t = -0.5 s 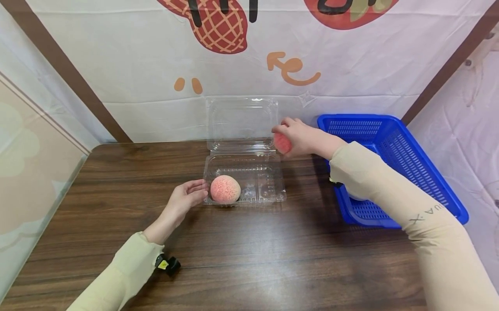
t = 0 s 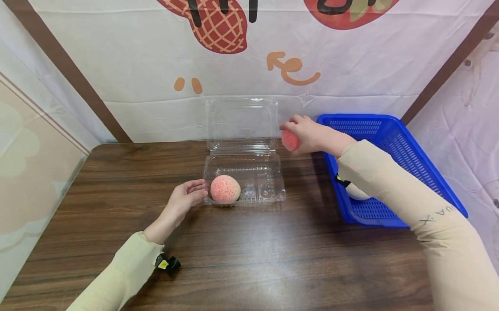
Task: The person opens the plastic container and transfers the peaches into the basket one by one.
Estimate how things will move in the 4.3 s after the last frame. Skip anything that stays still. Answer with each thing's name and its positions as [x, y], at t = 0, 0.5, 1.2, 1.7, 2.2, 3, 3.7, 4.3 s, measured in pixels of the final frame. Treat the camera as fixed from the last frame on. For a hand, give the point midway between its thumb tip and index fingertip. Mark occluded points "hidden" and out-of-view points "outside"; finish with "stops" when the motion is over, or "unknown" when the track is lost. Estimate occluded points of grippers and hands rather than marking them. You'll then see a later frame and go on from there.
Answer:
pink and cream peach: [292, 139] [301, 138] [311, 134] [318, 132] [328, 130] [343, 130] [355, 133] [364, 133]
right hand: [276, 142] [285, 140] [295, 137] [303, 135] [313, 133] [327, 132] [338, 133] [348, 134]

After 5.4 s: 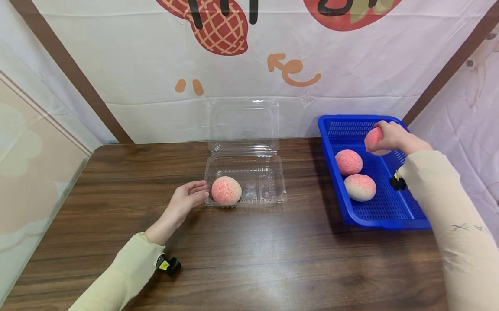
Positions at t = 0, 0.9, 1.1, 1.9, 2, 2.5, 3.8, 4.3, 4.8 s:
pink and cream peach: [377, 141] [373, 151] [373, 154] [372, 158] stops
right hand: [361, 138] [358, 148] [357, 150] [358, 145] [358, 144] [352, 140] [333, 135] [323, 132] [317, 130]

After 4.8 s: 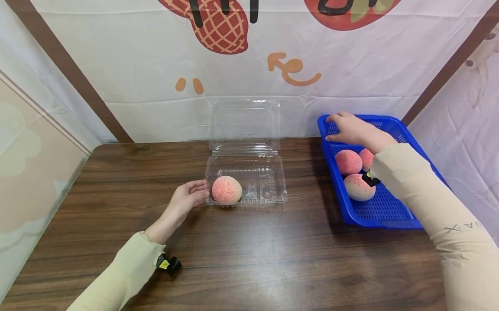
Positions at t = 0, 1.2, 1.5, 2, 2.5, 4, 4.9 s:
right hand: [317, 129] [300, 133] [297, 134] [289, 137] [282, 140] [266, 145] [254, 153]

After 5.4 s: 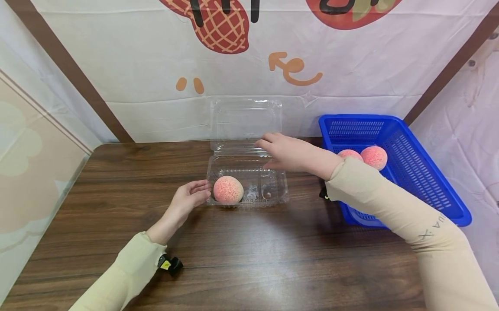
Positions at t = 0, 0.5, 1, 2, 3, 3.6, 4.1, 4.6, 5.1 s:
right hand: [250, 157] [243, 160] [237, 165] [226, 176] [221, 185] [215, 190] [213, 191] [213, 190] [217, 187]

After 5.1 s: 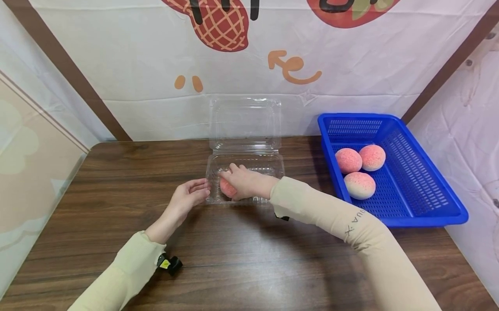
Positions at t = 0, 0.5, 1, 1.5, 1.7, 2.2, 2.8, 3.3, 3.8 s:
pink and cream peach: [232, 185] [234, 182] [237, 176] [240, 171] [241, 171] [246, 166] [251, 161] [256, 156] [264, 152]
right hand: [216, 186] [220, 185] [224, 177] [226, 173] [228, 172] [232, 169] [237, 162] [242, 158] [249, 153]

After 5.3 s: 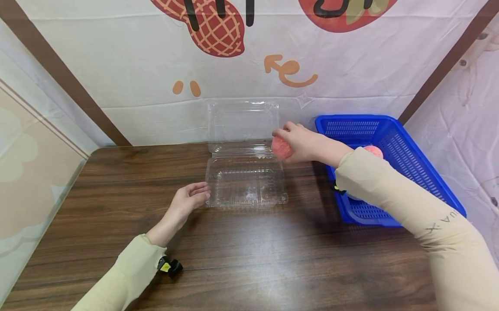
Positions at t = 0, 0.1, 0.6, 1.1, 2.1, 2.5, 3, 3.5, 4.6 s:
pink and cream peach: [283, 147] [284, 147] [292, 145] [298, 143] [313, 140] [319, 140] [326, 141] [334, 142] [348, 146]
right hand: [268, 148] [270, 148] [277, 146] [284, 143] [298, 141] [304, 141] [310, 141] [319, 142] [333, 147]

